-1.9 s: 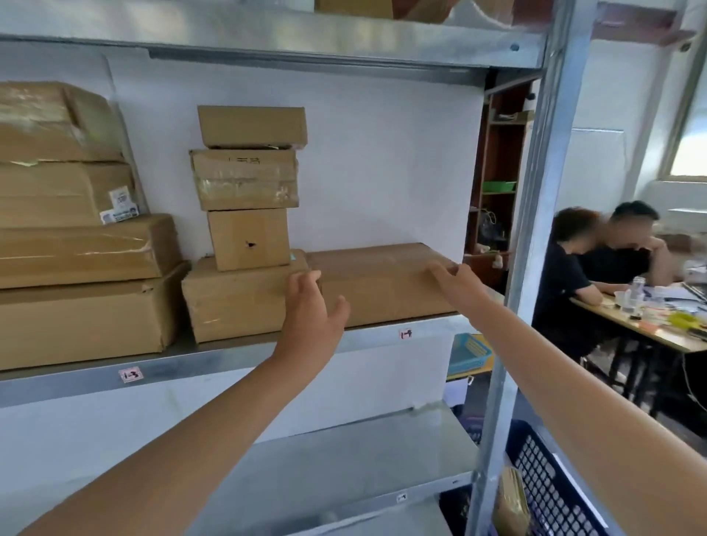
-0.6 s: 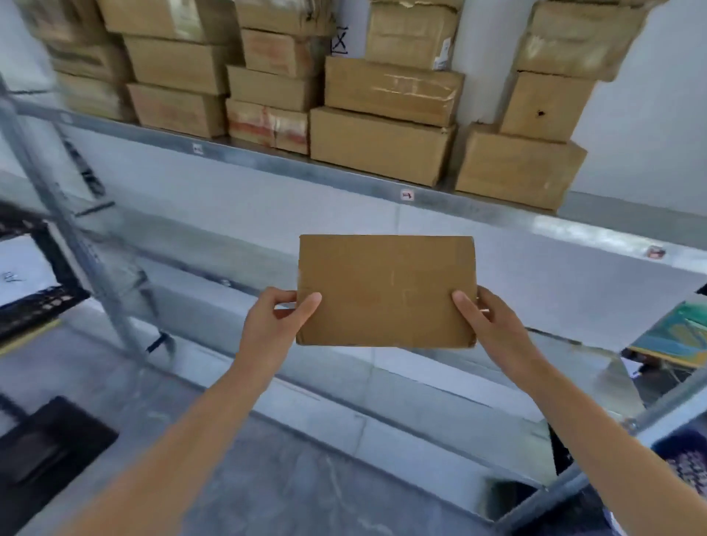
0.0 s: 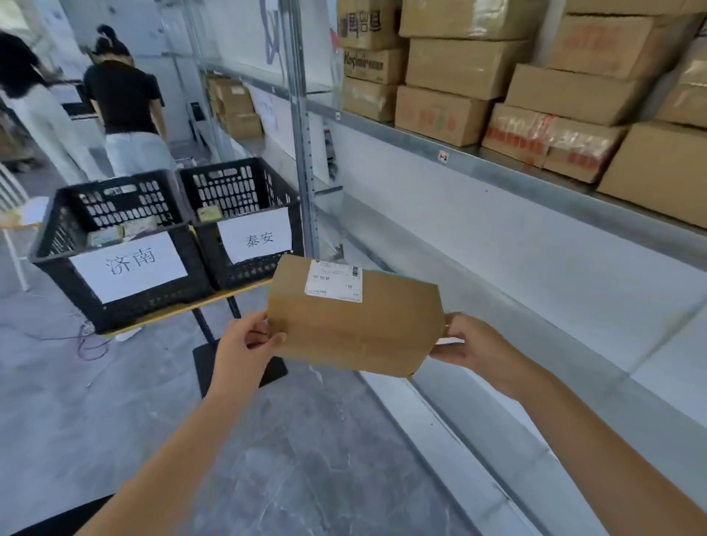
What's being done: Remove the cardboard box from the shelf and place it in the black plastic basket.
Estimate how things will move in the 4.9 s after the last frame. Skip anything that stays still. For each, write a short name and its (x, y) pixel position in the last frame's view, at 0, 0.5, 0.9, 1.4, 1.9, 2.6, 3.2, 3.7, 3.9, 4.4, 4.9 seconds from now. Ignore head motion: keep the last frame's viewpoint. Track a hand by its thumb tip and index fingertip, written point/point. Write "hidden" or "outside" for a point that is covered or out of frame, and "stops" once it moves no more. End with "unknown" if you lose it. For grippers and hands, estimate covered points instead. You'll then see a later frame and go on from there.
large flat cardboard box with blue note: (356, 316) (309, 272) (250, 243) (174, 192) (197, 146) (231, 191) (241, 206) stops
left hand: (283, 331)/(279, 313) (221, 287)/(238, 288) (195, 256)/(190, 272) (128, 207)/(130, 219) (172, 159)/(165, 169) (211, 186)/(209, 191) (221, 208)/(216, 210) (208, 165)/(208, 158) (206, 151)/(205, 142) (220, 149)/(223, 135) (314, 140)/(328, 121)
right hand: (447, 333)/(426, 333) (358, 261)/(365, 267) (297, 246)/(307, 233) (220, 193)/(238, 203) (222, 152)/(234, 158) (239, 195)/(242, 194) (253, 209)/(255, 205) (233, 157)/(237, 149) (231, 145)/(233, 136) (240, 153)/(245, 133) (334, 158)/(352, 127)

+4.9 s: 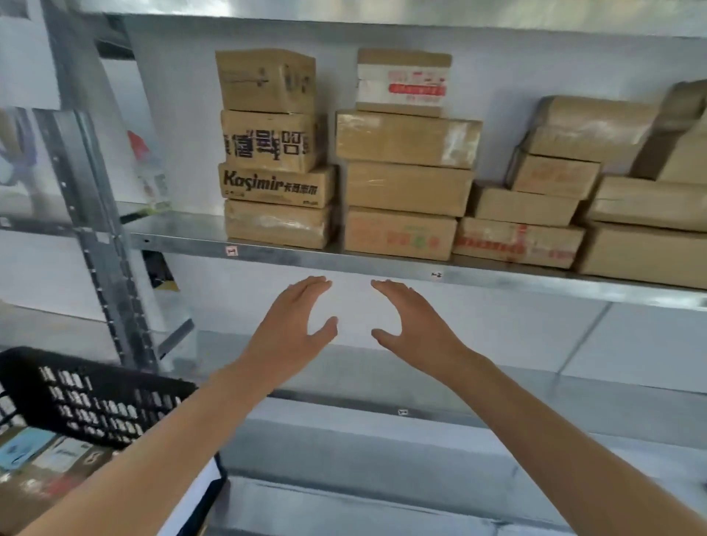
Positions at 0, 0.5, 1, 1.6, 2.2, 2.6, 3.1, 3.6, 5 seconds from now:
small slim cardboard box with green note: hidden outside outside outside outside outside outside outside (223, 496)
left hand: (336, 315)/(329, 279) outside/(694, 305) outside outside outside outside outside outside outside
right hand: (374, 327)/(374, 278) outside outside outside outside outside outside (656, 522)/(634, 511) (226, 481)/(210, 472)

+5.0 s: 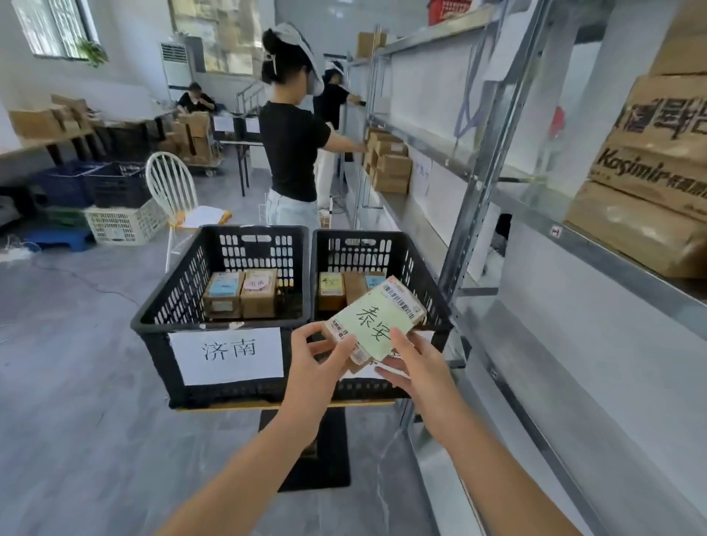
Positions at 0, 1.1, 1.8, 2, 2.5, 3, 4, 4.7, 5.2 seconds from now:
small slim cardboard box with green note: (376, 322) (377, 278) (329, 300) (328, 315) (330, 316) (332, 310) stops
left hand: (353, 336)/(330, 324) (343, 242)/(347, 244) (335, 253)/(335, 256) (332, 251)/(333, 254) (335, 251)/(337, 254) (338, 246)/(342, 248) (405, 257)/(416, 240) unknown
right hand: (389, 331)/(393, 329) (384, 272)/(388, 275) (322, 300)/(343, 290) (325, 318)/(342, 299) (328, 326)/(328, 327) (378, 300)/(399, 301) (439, 265)/(463, 247) unknown

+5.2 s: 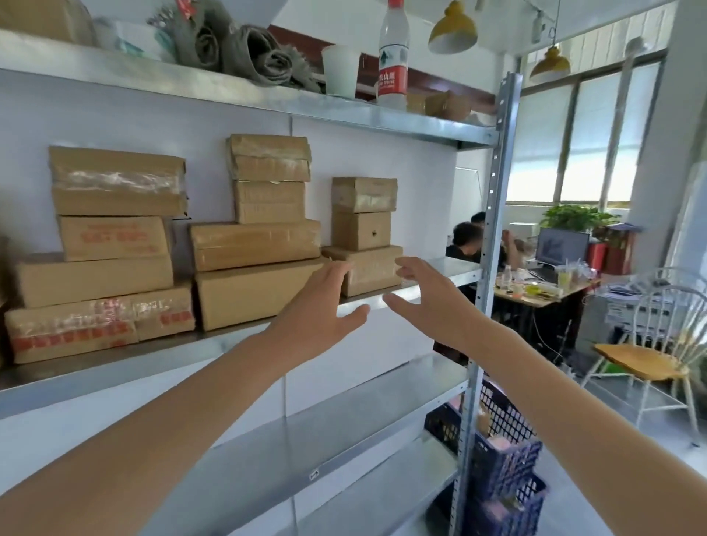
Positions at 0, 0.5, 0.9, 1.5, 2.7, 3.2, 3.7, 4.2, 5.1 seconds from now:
taped cardboard box with red print and blue note: (365, 195) (365, 195) (365, 195) (391, 182) outside hidden hidden hidden hidden
left hand: (368, 302)/(355, 258) (370, 230)/(348, 204) (363, 204)/(338, 193) (381, 190)/(385, 190) unknown
right hand: (386, 294)/(396, 261) (388, 245)/(398, 222) (400, 193)/(405, 191) (423, 180)/(413, 181) outside outside unknown

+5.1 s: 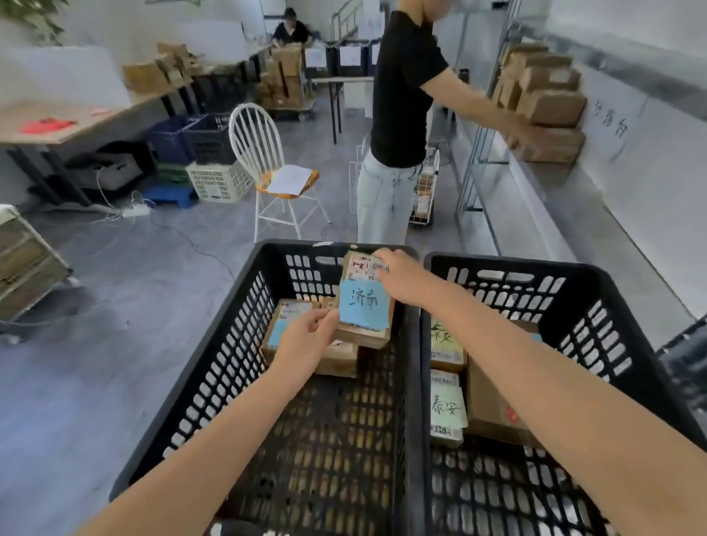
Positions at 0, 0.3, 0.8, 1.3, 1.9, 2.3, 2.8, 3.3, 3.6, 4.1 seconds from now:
taped cardboard box with red print and blue note: (366, 298) (367, 310) (376, 317) (377, 327) (375, 341) (375, 350) stops
left hand: (338, 311)/(341, 311) (339, 323)/(353, 327) (351, 322)/(357, 324) (353, 325)/(356, 327) (359, 345)/(356, 335) (340, 279)/(345, 273) (456, 351)/(479, 300) unknown
right hand: (376, 265)/(370, 257) (369, 292)/(374, 279) (377, 309)/(380, 293) (382, 315)/(382, 298) (383, 343)/(383, 307) (369, 285)/(377, 271) (515, 390)/(553, 324) unknown

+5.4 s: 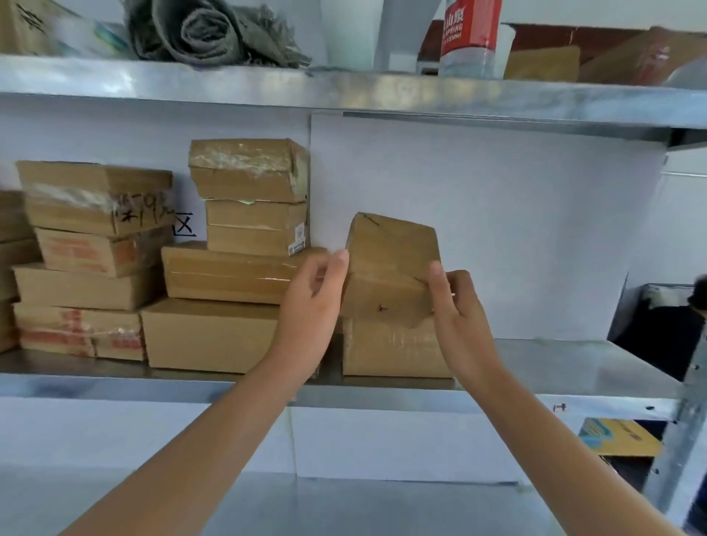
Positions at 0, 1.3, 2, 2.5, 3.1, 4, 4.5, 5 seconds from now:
cube cardboard box with small hole and blue note: (390, 269) outside outside hidden hidden hidden hidden hidden
right hand: (434, 265)/(427, 289) outside outside unknown

